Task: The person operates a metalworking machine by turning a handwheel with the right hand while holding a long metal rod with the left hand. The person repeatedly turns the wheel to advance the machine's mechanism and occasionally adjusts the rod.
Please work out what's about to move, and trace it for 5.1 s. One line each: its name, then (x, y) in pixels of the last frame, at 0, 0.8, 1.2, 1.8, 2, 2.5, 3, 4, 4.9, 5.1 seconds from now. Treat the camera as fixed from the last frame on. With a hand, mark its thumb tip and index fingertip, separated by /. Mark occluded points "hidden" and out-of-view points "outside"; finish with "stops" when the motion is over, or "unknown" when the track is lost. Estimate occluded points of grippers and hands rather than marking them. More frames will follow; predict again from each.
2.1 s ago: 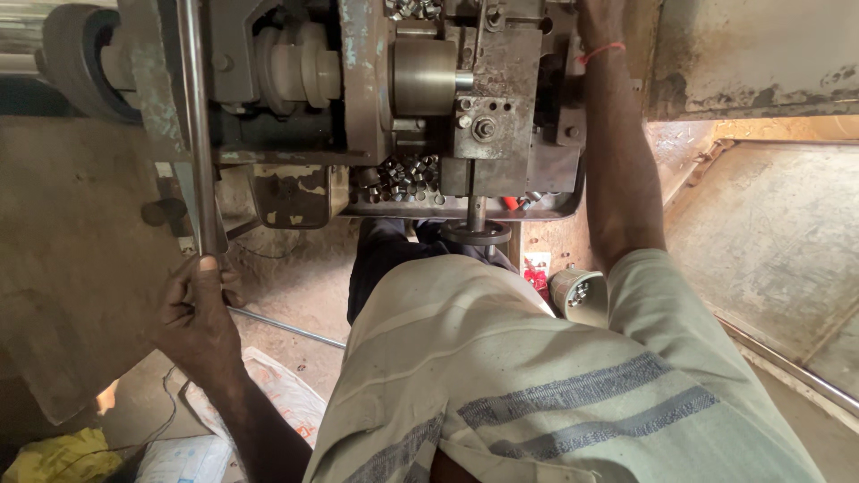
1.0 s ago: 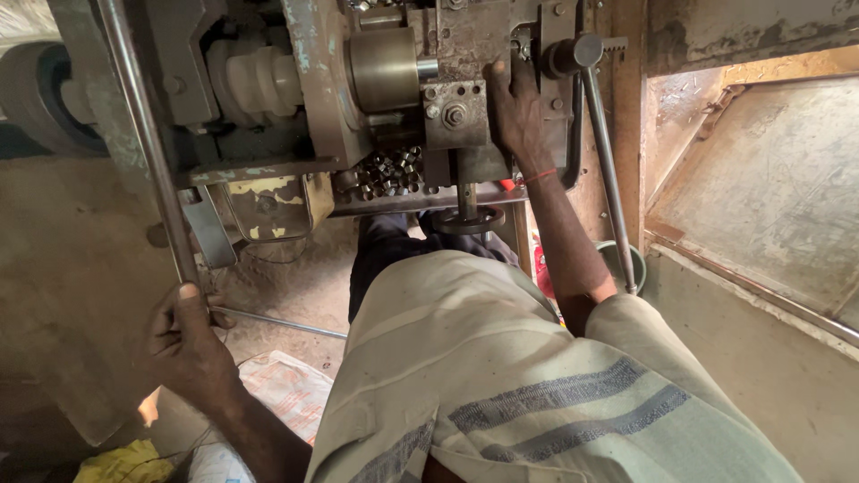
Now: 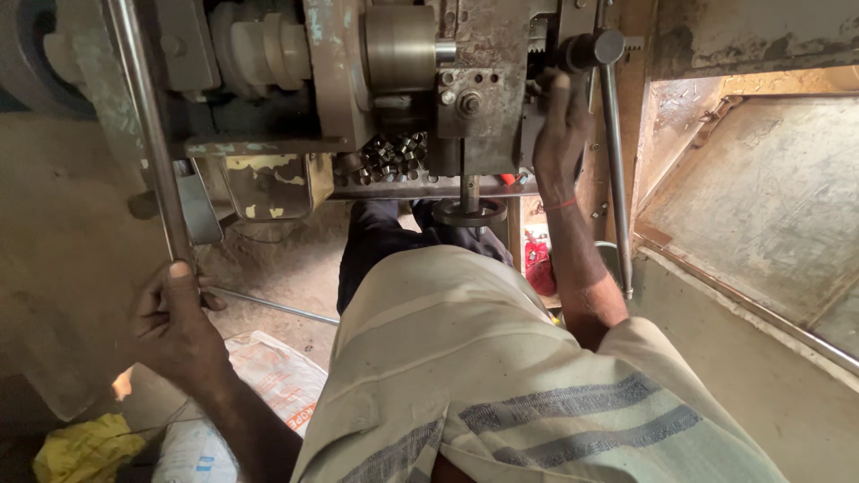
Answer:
long metal lever rod: (152, 127) (138, 118) (111, 139) (98, 153) (98, 153) (99, 154) (104, 145) (114, 130) (55, 154) (51, 142)
black metal handwheel: (470, 212) (470, 212) (470, 212) (470, 212) (470, 212) (470, 212) (470, 212) (470, 212) (447, 201) (440, 202)
left hand: (176, 270)/(183, 267) (187, 266)/(178, 252) (162, 283)/(161, 271) (158, 296)/(145, 272) (157, 298)/(147, 276) (153, 302)/(144, 271) (151, 296)/(141, 262) (187, 292)/(163, 259) outside outside
right hand: (563, 86)/(547, 78) (520, 118)/(516, 114) (527, 91)/(522, 84) (363, 150)/(357, 121) (363, 123)/(362, 97) (346, 79)/(347, 57) (352, 72)/(351, 45) (457, 272)/(450, 270) (443, 218)/(447, 216) (434, 215)/(440, 214)

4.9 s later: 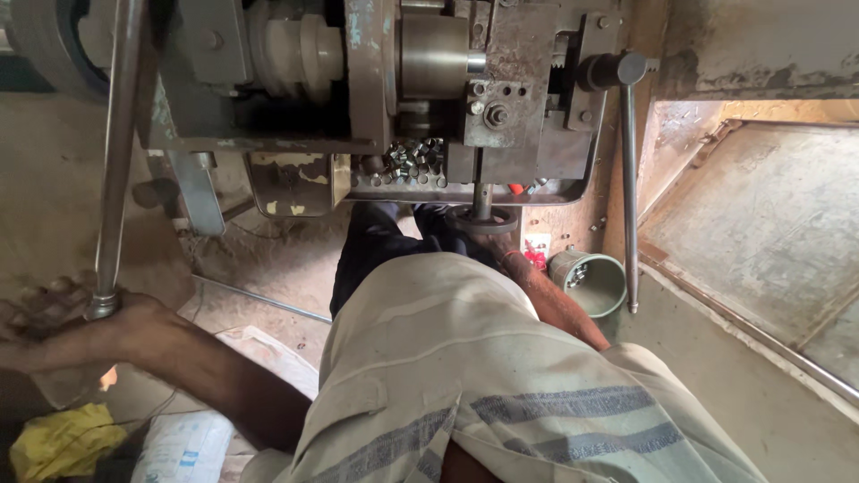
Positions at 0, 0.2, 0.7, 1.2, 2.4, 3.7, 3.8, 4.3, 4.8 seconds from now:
long metal lever rod: (118, 150) (112, 138) (109, 124) (103, 108) (102, 107) (96, 103) (94, 100) (94, 92) (93, 110)
black metal handwheel: (482, 219) (474, 216) (489, 207) (492, 194) (489, 180) (480, 188) (479, 190) (474, 191) (477, 197)
left hand: outside/(18, 307) outside (7, 325)/outside outside outside outside outside outside outside
right hand: (473, 234)/(476, 233) (465, 232)/(470, 230) (451, 221)/(455, 217) (452, 238)/(450, 234) (491, 224)/(484, 230) (476, 224)/(467, 233) (454, 230)/(455, 227) (458, 235)/(457, 232) (468, 243)/(462, 235)

